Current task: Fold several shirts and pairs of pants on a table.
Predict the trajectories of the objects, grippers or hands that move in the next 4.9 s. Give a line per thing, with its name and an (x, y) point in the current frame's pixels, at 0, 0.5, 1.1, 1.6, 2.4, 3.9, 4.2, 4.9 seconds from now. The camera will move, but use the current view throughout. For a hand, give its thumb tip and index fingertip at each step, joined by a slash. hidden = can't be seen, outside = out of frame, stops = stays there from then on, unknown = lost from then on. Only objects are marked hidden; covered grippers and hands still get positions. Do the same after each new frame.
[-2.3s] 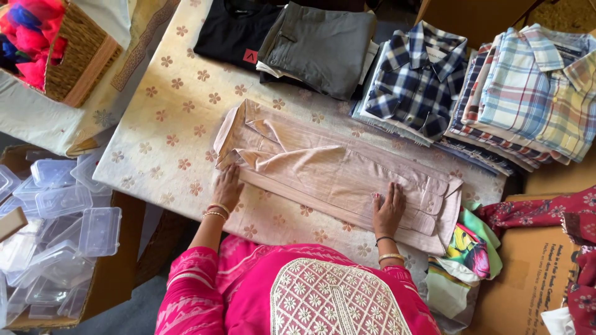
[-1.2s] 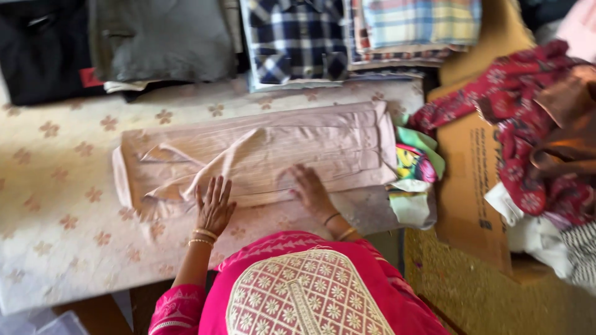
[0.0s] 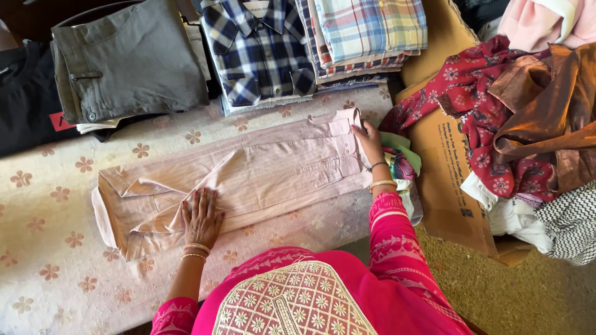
pale pink striped button-up shirt: (237, 183) (234, 183) (212, 196) (211, 196) (207, 195) (207, 194) (208, 197) (284, 178)
left hand: (224, 212)/(213, 190) (225, 210)/(213, 188) (240, 178)/(255, 180) (251, 181)/(243, 168) (251, 191)/(240, 179) (241, 210)/(234, 193) (255, 218)/(248, 196) (278, 221)/(279, 208)
right hand: (349, 130)/(355, 126) (341, 150)/(348, 137) (248, 202)/(246, 176) (293, 196)/(294, 196) (279, 175)/(283, 156) (299, 187)/(308, 170) (295, 179)/(303, 173) (360, 160)/(364, 156)

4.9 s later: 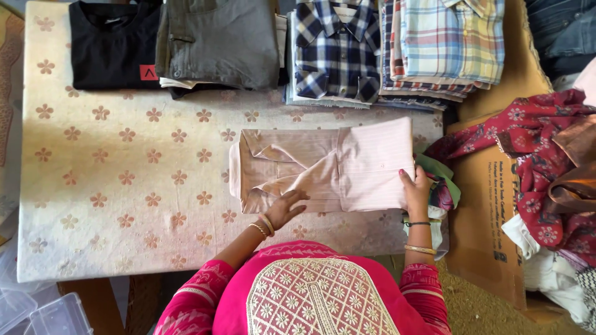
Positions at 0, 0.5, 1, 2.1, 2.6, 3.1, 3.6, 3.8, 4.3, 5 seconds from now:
pale pink striped button-up shirt: (321, 169) (290, 171) (282, 173) stops
left hand: (306, 208)/(309, 197) (251, 161)/(273, 161) (260, 169)/(246, 153) (281, 177)/(270, 153) (281, 176)/(270, 152) (295, 172)/(290, 149) (291, 178)/(279, 153) (291, 177)/(281, 153) unknown
right hand: (400, 170)/(404, 167) (286, 196)/(291, 167) (309, 188)/(313, 170) (308, 220)/(311, 197) (321, 207)/(317, 203) (297, 170)/(303, 151) (305, 156)/(317, 135) (323, 139)/(334, 130) (324, 123)/(322, 124) (322, 128)/(329, 125)

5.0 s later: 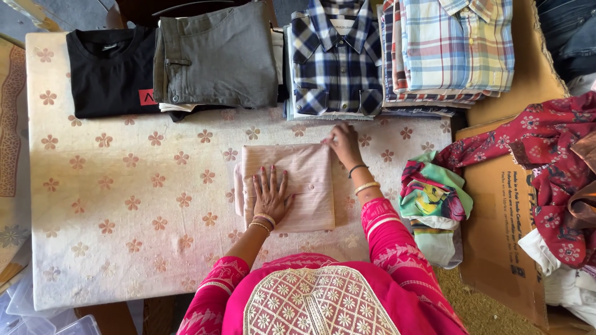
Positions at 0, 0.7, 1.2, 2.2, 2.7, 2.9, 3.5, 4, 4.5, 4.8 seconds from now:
pale pink striped button-up shirt: (287, 188) (285, 189) (287, 188) (268, 205) (286, 185) (283, 189) (282, 191) (279, 193) (281, 189) (283, 188)
left hand: (294, 195)/(285, 170) (292, 195)/(282, 171) (288, 200)/(280, 177) (244, 192)/(263, 191) (244, 180)/(260, 178) (240, 202)/(252, 199) (246, 225)/(234, 218) (278, 208)/(253, 184) (245, 161)/(245, 154) (251, 153)/(249, 150)
right hand: (324, 142)/(332, 138) (315, 154)/(329, 134) (327, 188)/(342, 170) (305, 214)/(317, 193) (319, 198)/(330, 170) (313, 207)/(326, 186) (327, 206)/(332, 192) (293, 198)/(305, 171) (274, 161)/(273, 155) (250, 151)/(260, 142)

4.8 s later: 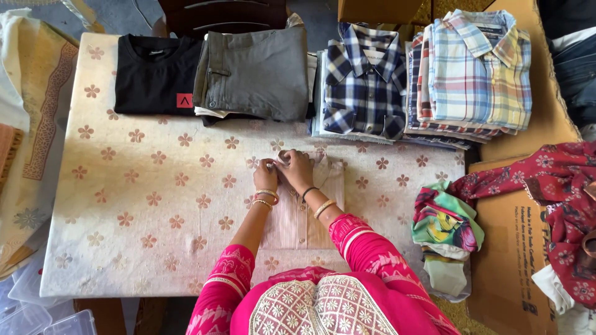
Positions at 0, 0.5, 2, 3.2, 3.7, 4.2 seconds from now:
left hand: (274, 164)/(272, 161) (272, 160)/(272, 163) (312, 185)/(312, 177) (305, 237)/(293, 209) (273, 227)/(253, 205) (268, 216)/(252, 210)
right hand: (276, 161)/(286, 154) (277, 159)/(283, 155) (321, 151)/(320, 146) (305, 237)/(313, 212) (347, 222)/(364, 206) (334, 225)/(350, 210)

